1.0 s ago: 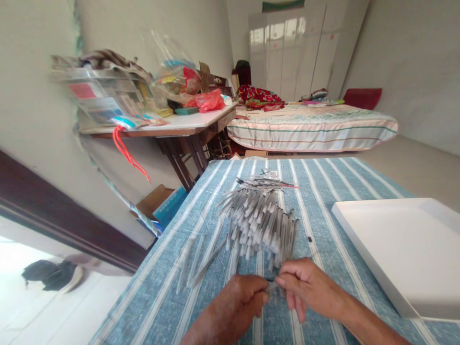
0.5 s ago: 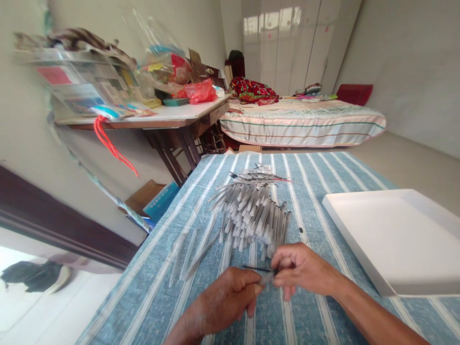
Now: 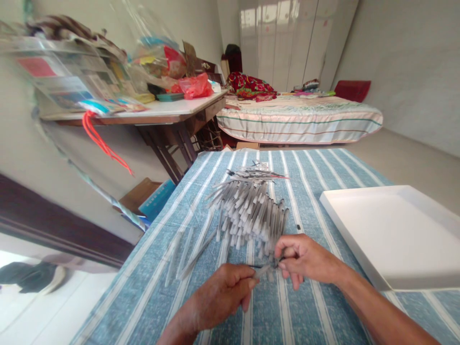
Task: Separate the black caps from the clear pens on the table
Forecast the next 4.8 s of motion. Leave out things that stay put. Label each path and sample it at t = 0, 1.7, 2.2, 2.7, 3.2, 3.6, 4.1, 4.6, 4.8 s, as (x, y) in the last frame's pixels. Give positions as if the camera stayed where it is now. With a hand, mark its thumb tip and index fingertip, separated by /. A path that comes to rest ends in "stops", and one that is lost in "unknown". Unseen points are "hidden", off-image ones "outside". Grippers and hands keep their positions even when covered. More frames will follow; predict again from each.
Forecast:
clear pen: hidden hidden hidden hidden (289, 232) (270, 247) (265, 254) stops
left hand: (258, 280)/(250, 311) (177, 232)/(168, 236) (235, 240)/(234, 242) (250, 247)/(250, 254) (259, 252)/(258, 264) (260, 251)/(258, 241) (262, 264)/(269, 259) (259, 262)/(264, 272) (258, 262)/(264, 271)
right hand: (277, 266)/(277, 260) (284, 237)/(279, 226) (287, 229)/(286, 224) (290, 226)/(293, 228) (294, 229)/(295, 234) (270, 234)/(272, 238) (268, 238)/(281, 257) (265, 246)/(276, 260) (266, 248)/(277, 261)

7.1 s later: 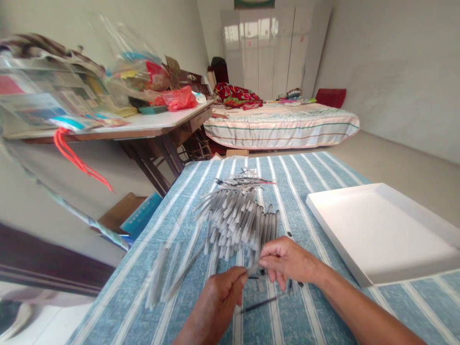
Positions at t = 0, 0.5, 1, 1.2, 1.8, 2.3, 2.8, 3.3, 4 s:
clear pen: (252, 270) (205, 250) (222, 263) (226, 273) (136, 249) hidden hidden hidden hidden
clear pen: (184, 273) (184, 273) (184, 273) (184, 273) (184, 273) (191, 260) (179, 293) (253, 261) (258, 252)
left hand: (248, 276)/(246, 301) (205, 256)/(207, 260) (223, 254)/(220, 250) (225, 253)/(222, 256) (154, 234)/(154, 239) (189, 259)/(188, 256) (194, 274)/(193, 282) (248, 268)/(242, 280) (253, 258)/(249, 270)
right hand: (260, 263)/(267, 275) (289, 247)/(295, 253) (230, 303)/(240, 310) (229, 299)/(230, 313) (243, 313)/(246, 314) (258, 284)/(264, 280) (255, 275)/(262, 281) (261, 246)/(274, 265) (265, 246)/(268, 252)

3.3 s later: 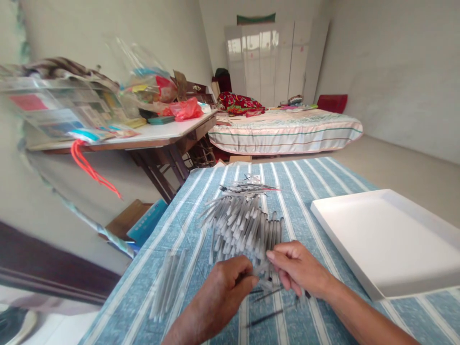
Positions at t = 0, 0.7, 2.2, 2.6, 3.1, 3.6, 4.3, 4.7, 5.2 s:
clear pen: (259, 269) (264, 260) (264, 257) (269, 259) (222, 227) (246, 249) hidden hidden hidden
left hand: (254, 278)/(248, 290) (259, 267)/(255, 279) (261, 264)/(258, 279) (261, 269)/(257, 283) (226, 232)/(225, 237) (251, 244)/(247, 247) (185, 262)/(177, 276) (209, 245)/(207, 247) (223, 254)/(225, 260)
right hand: (267, 254)/(280, 274) (271, 254)/(274, 260) (283, 267)/(283, 259) (278, 251)/(285, 258) (291, 252)/(295, 257) (248, 279)/(256, 302) (266, 292)/(275, 292) (269, 279)/(277, 280) (271, 253)/(280, 262)

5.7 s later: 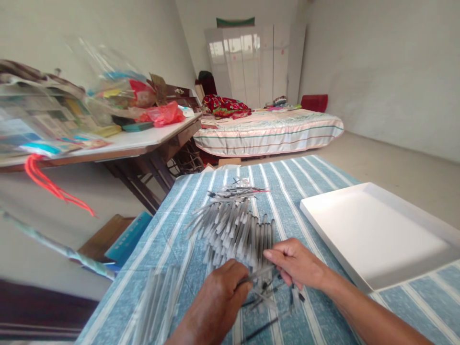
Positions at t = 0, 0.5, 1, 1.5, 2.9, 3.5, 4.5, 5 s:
clear pen: (257, 273) (257, 264) (257, 268) (256, 267) (256, 268) (207, 248) (150, 233) hidden
left hand: (248, 282)/(248, 293) (248, 272)/(247, 287) (248, 276)/(247, 293) (246, 275)/(247, 291) (248, 276)/(249, 294) (210, 257)/(207, 264) (170, 224)/(173, 230) (184, 274)/(174, 282)
right hand: (264, 254)/(283, 274) (267, 250)/(277, 269) (268, 251)/(276, 269) (267, 262)/(269, 264) (270, 261)/(277, 267) (286, 251)/(296, 260) (249, 329)/(259, 343) (273, 290)/(281, 288)

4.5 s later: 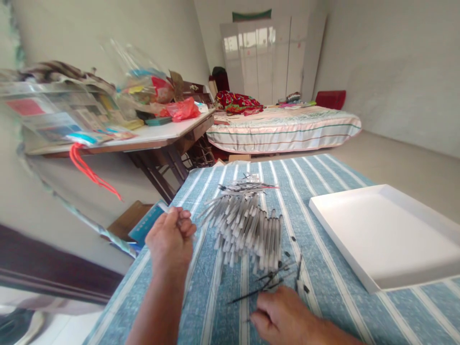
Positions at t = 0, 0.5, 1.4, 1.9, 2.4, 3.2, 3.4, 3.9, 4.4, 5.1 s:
clear pen: hidden hidden (272, 232) (272, 250) (271, 256) (271, 255) (270, 256) (270, 255) (270, 257) (254, 266)
left hand: (188, 207)/(190, 213) (197, 254)/(189, 260) (263, 243)/(265, 248) (263, 262)/(262, 271) (261, 265)/(259, 275) (261, 265)/(258, 275) (260, 266)/(259, 276) (261, 265)/(259, 275) (260, 265)/(259, 277) (249, 271)/(250, 280)
right hand: (255, 305)/(263, 318) (278, 276)/(286, 275) (281, 229)/(291, 242) (280, 233)/(288, 251) (281, 240)/(289, 256) (282, 238)/(287, 250) (281, 245)/(282, 248) (280, 239)/(286, 253) (281, 248)/(283, 250) (285, 243)/(290, 250)

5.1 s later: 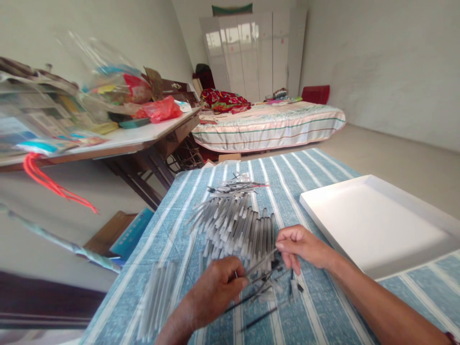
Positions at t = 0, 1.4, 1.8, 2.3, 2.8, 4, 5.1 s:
clear pen: (246, 275) (238, 246) (167, 263) hidden hidden hidden hidden
clear pen: hidden hidden hidden hidden hidden (271, 236) (266, 261)
left hand: (241, 281)/(242, 290) (230, 225)/(232, 227) (183, 260)/(178, 260) (196, 274)/(202, 268) (177, 278)/(185, 267) (270, 237)/(271, 243) (261, 270)/(260, 281)
right hand: (277, 246)/(282, 253) (253, 280)/(264, 300) (265, 274)/(270, 279) (276, 263)/(282, 268) (282, 244)/(286, 249) (278, 245)/(281, 245) (274, 248)/(280, 258)

